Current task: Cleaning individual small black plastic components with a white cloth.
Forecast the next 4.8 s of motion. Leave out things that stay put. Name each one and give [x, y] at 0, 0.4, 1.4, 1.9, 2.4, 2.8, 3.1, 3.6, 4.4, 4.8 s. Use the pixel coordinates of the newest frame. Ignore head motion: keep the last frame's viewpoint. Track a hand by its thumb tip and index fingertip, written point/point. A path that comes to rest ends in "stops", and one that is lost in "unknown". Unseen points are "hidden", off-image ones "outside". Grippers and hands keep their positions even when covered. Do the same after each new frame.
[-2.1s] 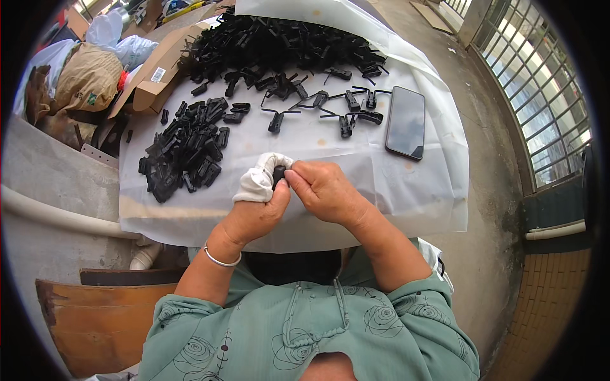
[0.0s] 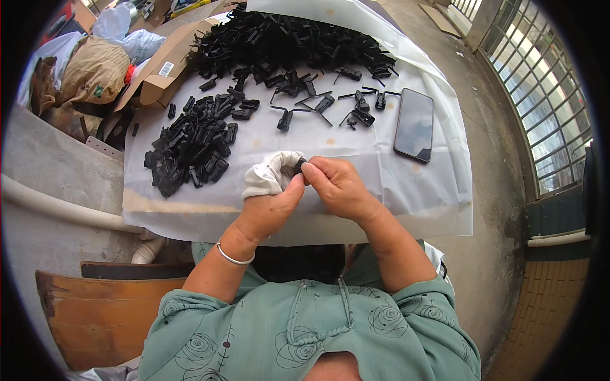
small black plastic clip: [299, 166] [295, 163] [290, 169] [267, 154] hidden hidden hidden hidden hidden hidden
small black plastic clip: [285, 120] [285, 120] [285, 120] [285, 120] [293, 144] [300, 163] [308, 151] [313, 161] [307, 169] [302, 170]
left hand: [301, 179]/[300, 163] [302, 174]/[296, 155] [294, 180]/[302, 163] [267, 163]/[272, 140] [290, 127]/[282, 113] [290, 161]/[295, 156] [301, 170]/[290, 142] [307, 173]/[309, 158] [307, 182]/[309, 162] [307, 180]/[306, 159]
right hand: [303, 168]/[312, 179] [308, 164]/[314, 173] [304, 174]/[311, 179] [298, 175]/[307, 181] [307, 174]/[315, 173] [309, 169]/[315, 159] [313, 167]/[315, 179] [315, 170]/[326, 173] [316, 172]/[322, 185] [310, 172]/[315, 181]

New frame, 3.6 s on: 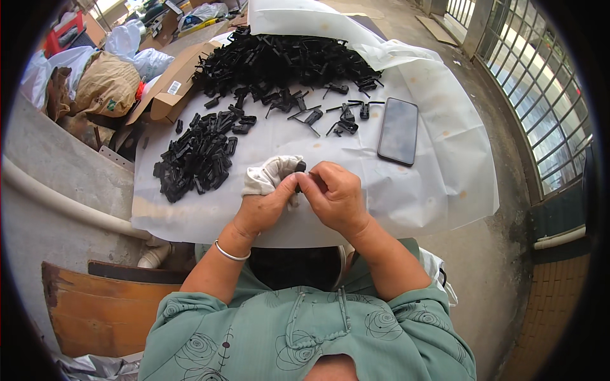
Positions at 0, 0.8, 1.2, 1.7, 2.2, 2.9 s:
small black plastic clip: [300, 169] [295, 176] [292, 177] [279, 168] [290, 178] hidden
left hand: [295, 179]/[298, 167] [296, 187]/[297, 170] [296, 186]/[295, 167] [280, 173]/[280, 153] [293, 186]/[299, 170] [220, 139]/[215, 113]
right hand: [301, 176]/[312, 179] [302, 178]/[309, 190] [299, 178]/[304, 188] [305, 184]/[306, 179] [299, 182]/[305, 190] [307, 167]/[318, 178]

